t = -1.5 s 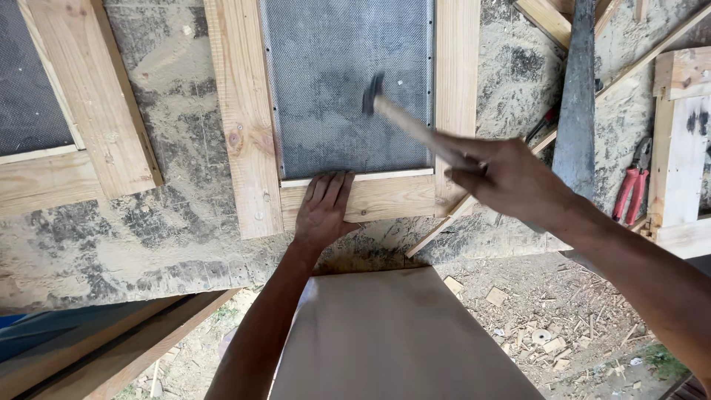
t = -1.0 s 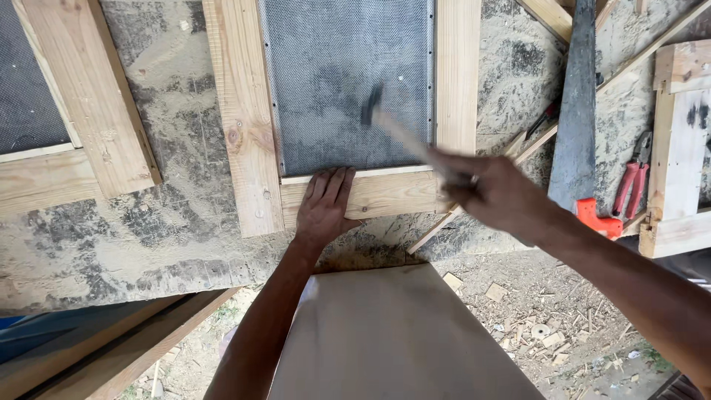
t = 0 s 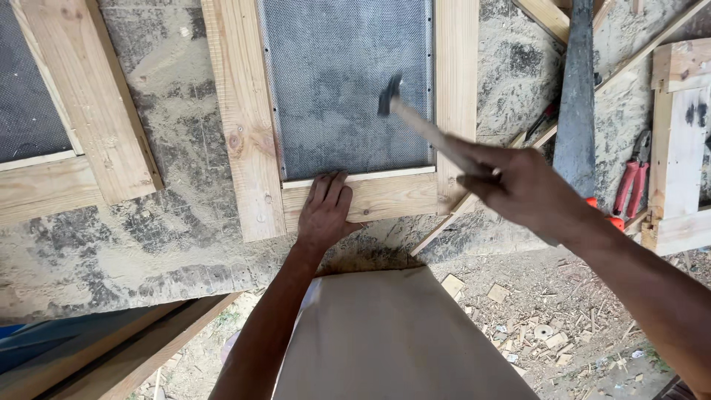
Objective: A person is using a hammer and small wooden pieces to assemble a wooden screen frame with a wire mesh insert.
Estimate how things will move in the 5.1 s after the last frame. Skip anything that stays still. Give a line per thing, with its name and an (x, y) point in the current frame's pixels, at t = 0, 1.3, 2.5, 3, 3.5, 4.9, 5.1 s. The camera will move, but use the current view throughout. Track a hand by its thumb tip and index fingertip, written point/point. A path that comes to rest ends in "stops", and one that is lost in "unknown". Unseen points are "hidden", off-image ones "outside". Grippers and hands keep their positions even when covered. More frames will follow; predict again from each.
wooden-handled hammer: (444, 146) (448, 134) (430, 171) (418, 209) (412, 209) (438, 177) (432, 144)
left hand: (361, 221)/(345, 192) (364, 224)/(346, 174) stops
right hand: (467, 186)/(440, 141) (464, 171)/(448, 121) (453, 212)/(432, 168) (430, 238)/(420, 220) (428, 239)/(418, 219) (447, 190)/(425, 158) (441, 177)/(431, 133)

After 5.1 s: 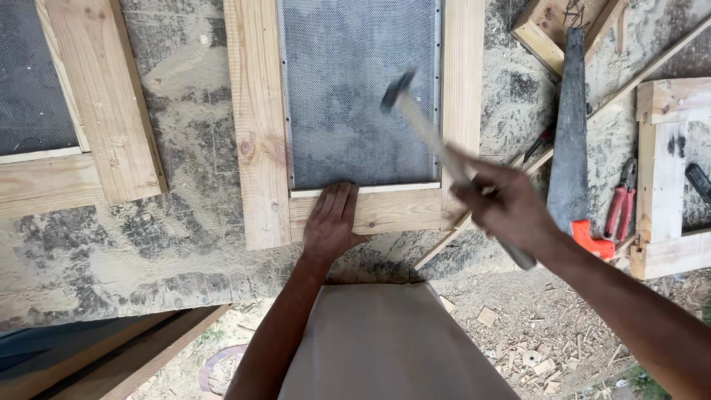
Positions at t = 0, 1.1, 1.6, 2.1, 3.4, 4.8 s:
wooden-handled hammer: (448, 159) (461, 164) (456, 151) (442, 218) (447, 215) (456, 193)
right hand: (457, 191)/(447, 149) (473, 191)/(459, 149) (459, 185)/(451, 135) (447, 232)/(426, 201) (451, 220)/(429, 193) (455, 195)/(433, 175)

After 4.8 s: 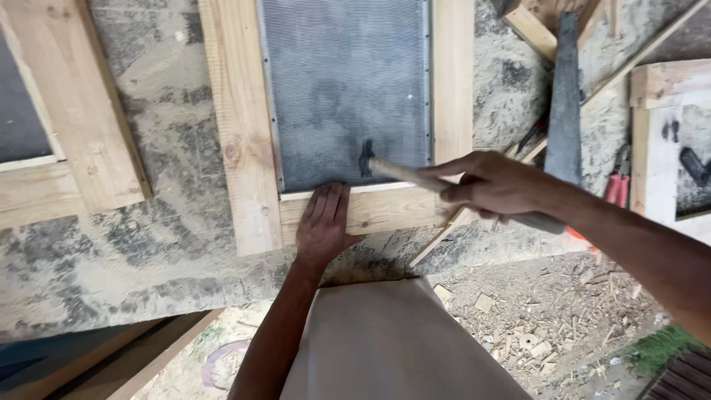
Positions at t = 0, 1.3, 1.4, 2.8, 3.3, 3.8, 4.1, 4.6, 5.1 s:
wooden-handled hammer: (449, 189) (455, 186) (457, 162) (425, 155) stops
small metal nail: hidden hidden hidden hidden hidden hidden (310, 248) (279, 203) (283, 189)
left hand: (366, 230)/(346, 186) (359, 237)/(347, 189) (363, 237)/(349, 188) (370, 237)/(350, 184) (364, 239)/(350, 182) (347, 225)/(345, 208) (305, 248)/(312, 234) (281, 210)/(280, 201) (285, 184)/(283, 174)
right hand: (447, 194)/(424, 172) (458, 189)/(431, 168) (471, 169)/(442, 140) outside outside (389, 215)/(384, 207) (311, 254)/(311, 254) (317, 237)/(306, 224) (364, 227)/(357, 214)

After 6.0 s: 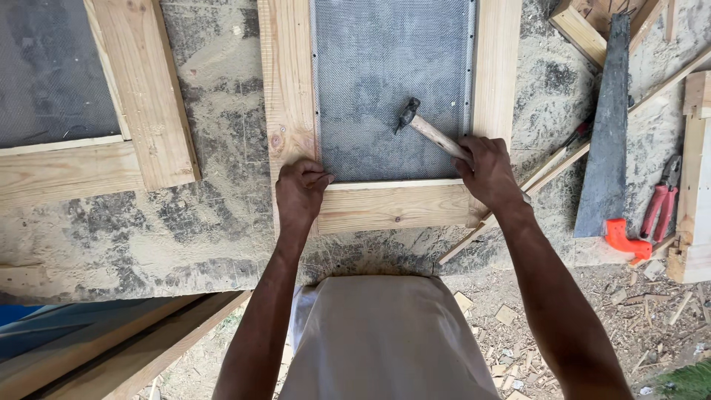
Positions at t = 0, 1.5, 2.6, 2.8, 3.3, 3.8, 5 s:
wooden-handled hammer: (461, 152) (404, 164) (398, 168) (401, 178) (399, 188) (431, 186) (408, 160)
left hand: (330, 176)/(323, 168) (333, 182)/(315, 173) (332, 183)/(314, 173) (331, 183)/(314, 174) (332, 182)/(314, 172) (373, 229)/(358, 201) (391, 225)/(365, 180)
right hand: (457, 165)/(458, 143) (395, 177)/(376, 141) (391, 183)/(371, 143) (390, 190)/(370, 154) (395, 202)/(371, 176) (436, 218)/(429, 182) (414, 197)/(399, 143)

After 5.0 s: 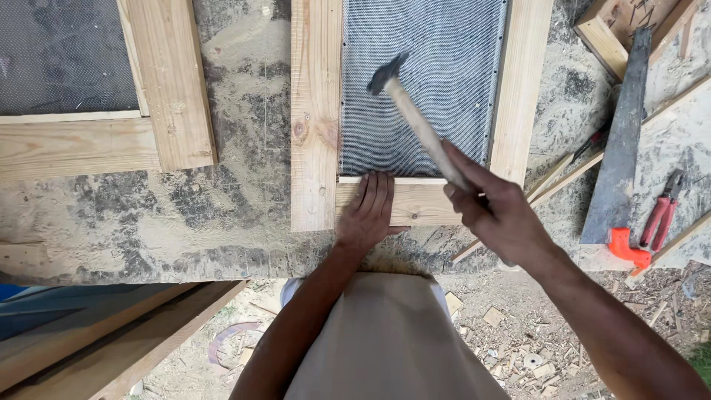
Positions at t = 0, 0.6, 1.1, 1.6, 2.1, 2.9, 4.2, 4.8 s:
wooden-handled hammer: (441, 158) (420, 150) (427, 197) (423, 176) (433, 155) (428, 157) (522, 149) (438, 201)
left hand: (411, 222)/(387, 176) (411, 223)/(385, 177) (411, 221)/(388, 177) (411, 221)/(385, 178) (411, 221)/(386, 178) (412, 221)/(386, 178) (410, 228)/(389, 175) (462, 221)/(443, 195)
right hand: (450, 195)/(440, 139) (441, 191)/(416, 151) (434, 207)/(412, 175) (440, 203)/(417, 158) (445, 187)/(435, 138) (437, 195)/(429, 143) (505, 196)/(517, 159) (461, 231)/(444, 193)

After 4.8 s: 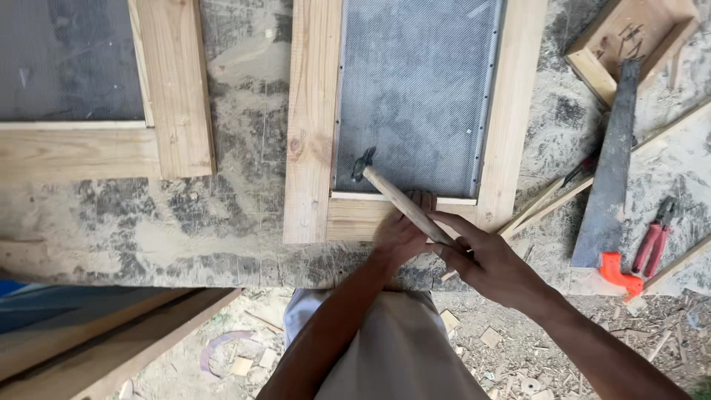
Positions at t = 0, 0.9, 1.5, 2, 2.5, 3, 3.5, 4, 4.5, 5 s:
wooden-handled hammer: (420, 219) (404, 208) (424, 178) (401, 225) (407, 224) (409, 227) (409, 201) (428, 177) (432, 159) (433, 149)
left hand: (448, 238)/(431, 212) (446, 226)/(432, 222) (436, 236)/(428, 201) (436, 237)/(427, 201) (441, 238)/(432, 206) (437, 233)/(433, 199) (437, 237)/(421, 223) (434, 238)/(426, 199) stops
right hand: (441, 249)/(427, 211) (435, 247)/(413, 210) (439, 233)/(433, 192) (419, 246)/(405, 221) (424, 245)/(412, 211) (420, 238)/(403, 208) (430, 224)/(417, 194) (455, 209)/(438, 167) (453, 190)/(437, 149) (451, 183)/(440, 138)

